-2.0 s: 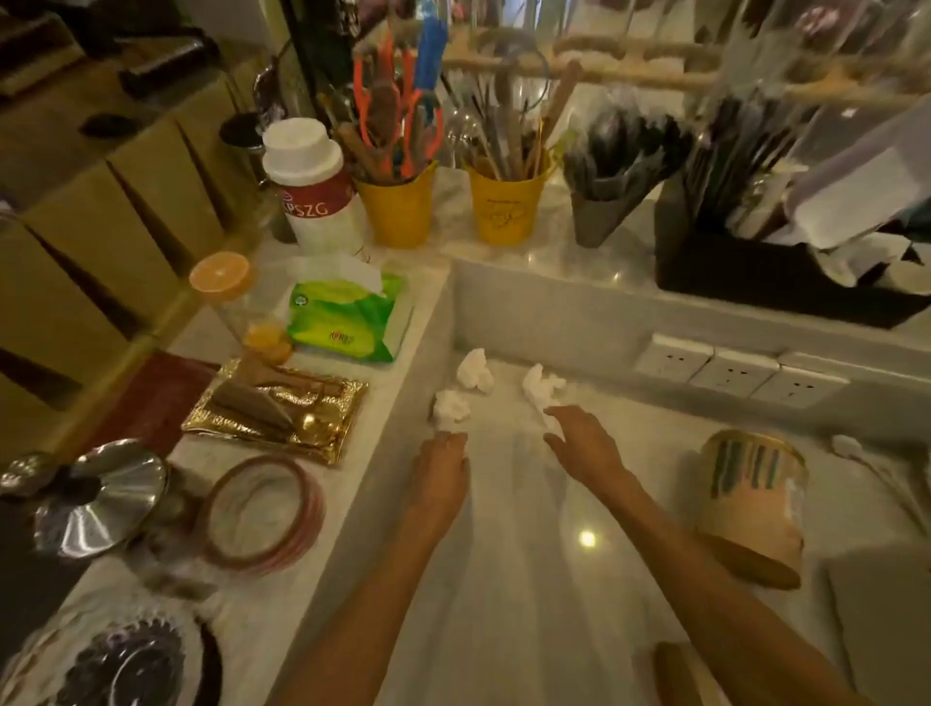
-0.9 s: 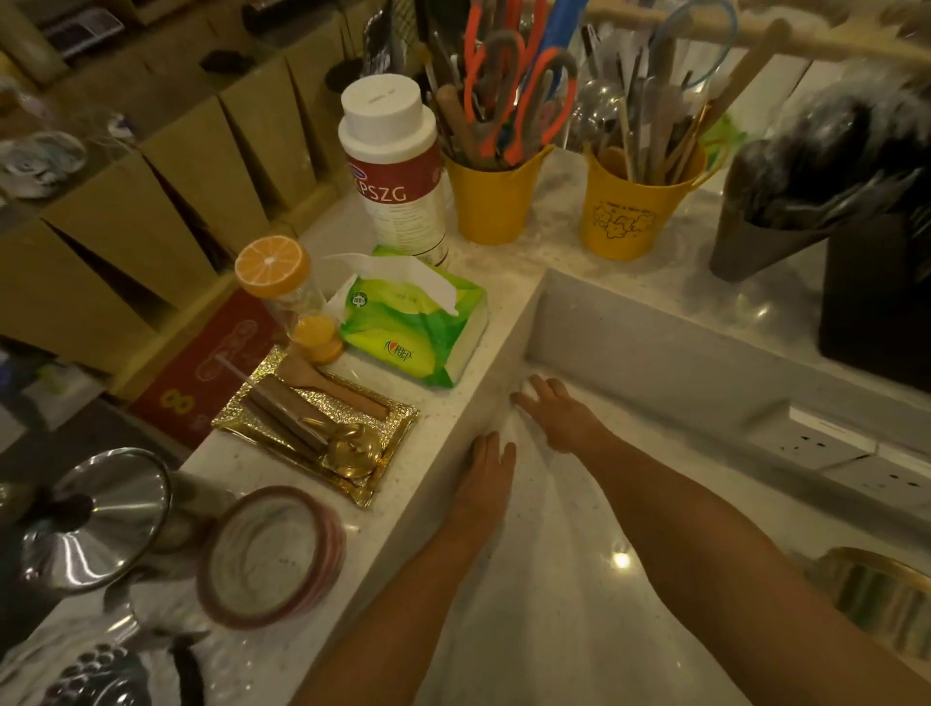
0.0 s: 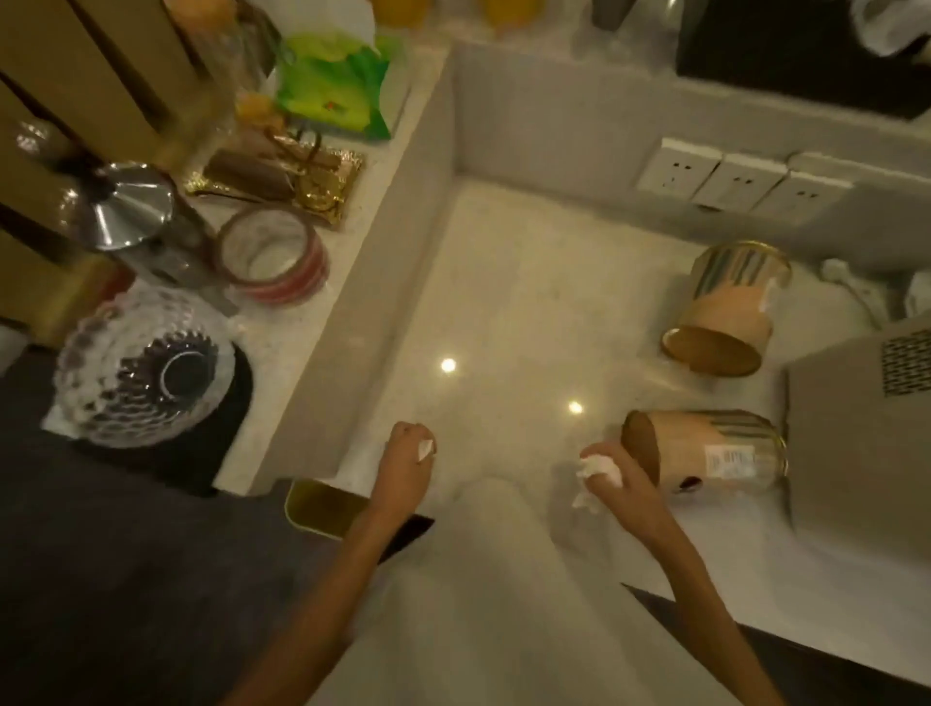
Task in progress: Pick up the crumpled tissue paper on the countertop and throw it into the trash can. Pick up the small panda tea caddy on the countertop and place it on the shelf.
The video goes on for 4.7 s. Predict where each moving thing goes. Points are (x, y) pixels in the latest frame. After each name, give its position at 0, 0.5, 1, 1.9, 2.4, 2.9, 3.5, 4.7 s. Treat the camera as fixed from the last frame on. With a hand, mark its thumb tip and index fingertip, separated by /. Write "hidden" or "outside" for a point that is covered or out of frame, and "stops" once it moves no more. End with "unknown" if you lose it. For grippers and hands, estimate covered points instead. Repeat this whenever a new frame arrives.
crumpled white tissue: (425, 450) (339, 687) outside hidden hidden hidden hidden hidden
crumpled white tissue: (595, 477) (501, 559) (301, 597) (354, 501) (354, 511) (354, 511) hidden hidden
crumpled white tissue: (595, 477) (502, 555) (307, 592) (356, 501) hidden hidden hidden hidden
left hand: (422, 448)/(433, 448) (338, 696)/(328, 657) outside (330, 508)/(332, 496) (300, 522)/(304, 518) (228, 632)/(241, 612) (441, 602)/(451, 621) (730, 480)/(689, 418)
right hand: (587, 474)/(581, 464) (491, 557)/(477, 544) (312, 616)/(279, 587) (349, 504)/(353, 491) (331, 519)/(337, 523) (290, 600)/(301, 593) outside (752, 463)/(791, 485)

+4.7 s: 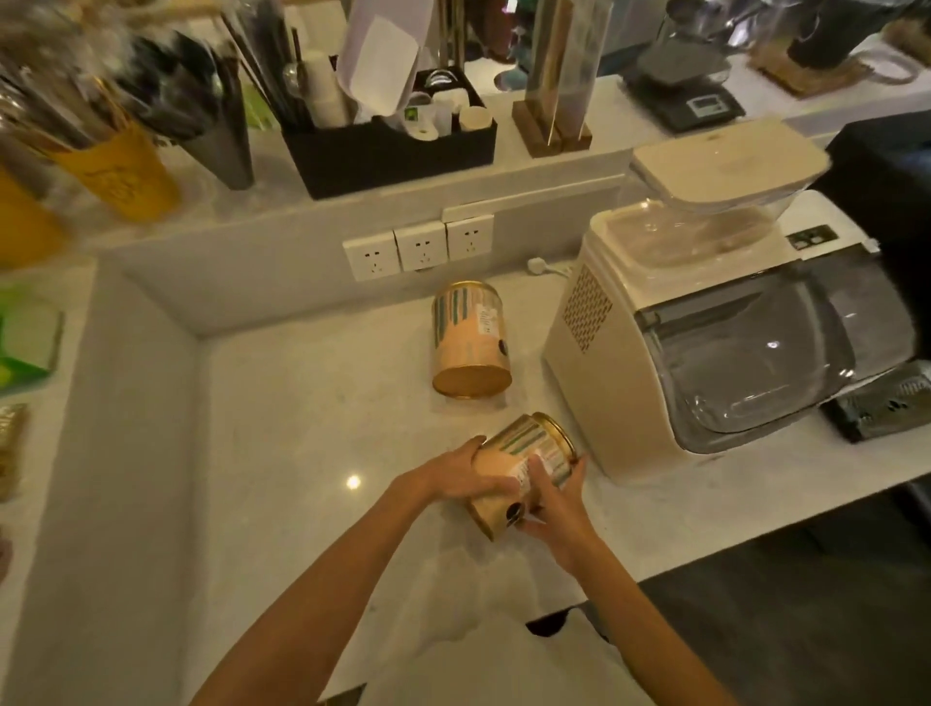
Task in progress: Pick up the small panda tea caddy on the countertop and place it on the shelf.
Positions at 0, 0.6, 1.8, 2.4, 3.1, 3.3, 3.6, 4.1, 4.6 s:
small panda tea caddy: (519, 472) (552, 558) hidden hidden hidden hidden hidden hidden hidden
left hand: (523, 483)/(490, 440) (531, 552)/(537, 535) unknown
right hand: (529, 459)/(580, 449) (611, 539)/(631, 498) unknown

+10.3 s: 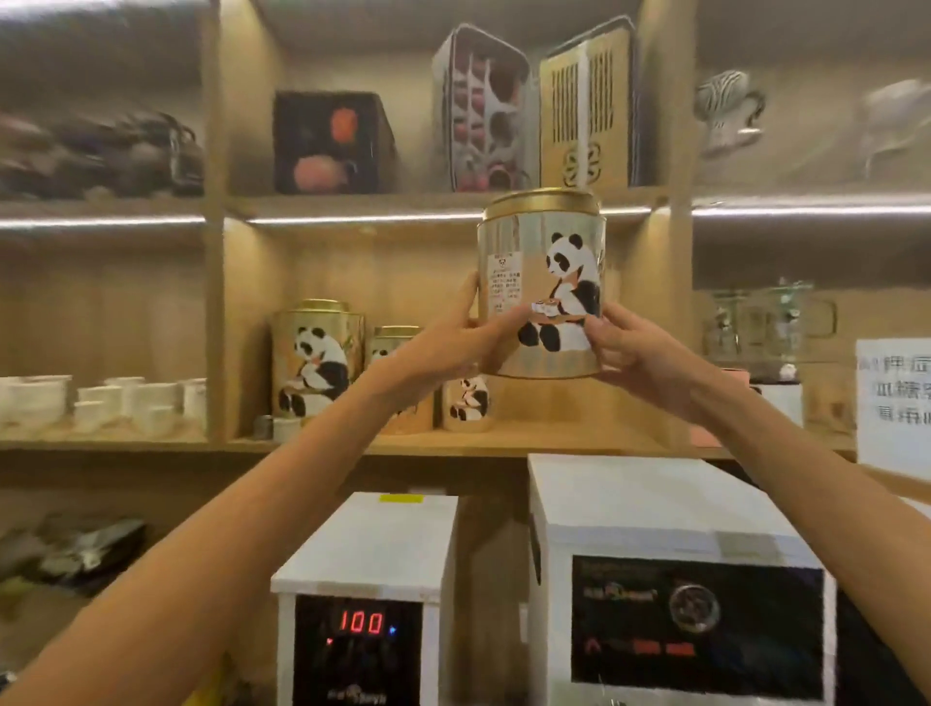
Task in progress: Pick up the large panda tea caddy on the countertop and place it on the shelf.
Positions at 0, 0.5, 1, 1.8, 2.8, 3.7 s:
large panda tea caddy: (541, 285) (536, 360) (539, 385) (534, 389) stops
left hand: (531, 316)/(497, 262) (539, 380)/(506, 352) (539, 404)/(516, 397) (533, 412)/(514, 412) (527, 409)/(504, 403) (513, 422)/(507, 424)
right hand: (576, 330)/(566, 303) (539, 386)/(550, 364) (541, 402)/(549, 385) (541, 403)/(551, 393) (536, 410)/(545, 400) (549, 411)/(564, 406)

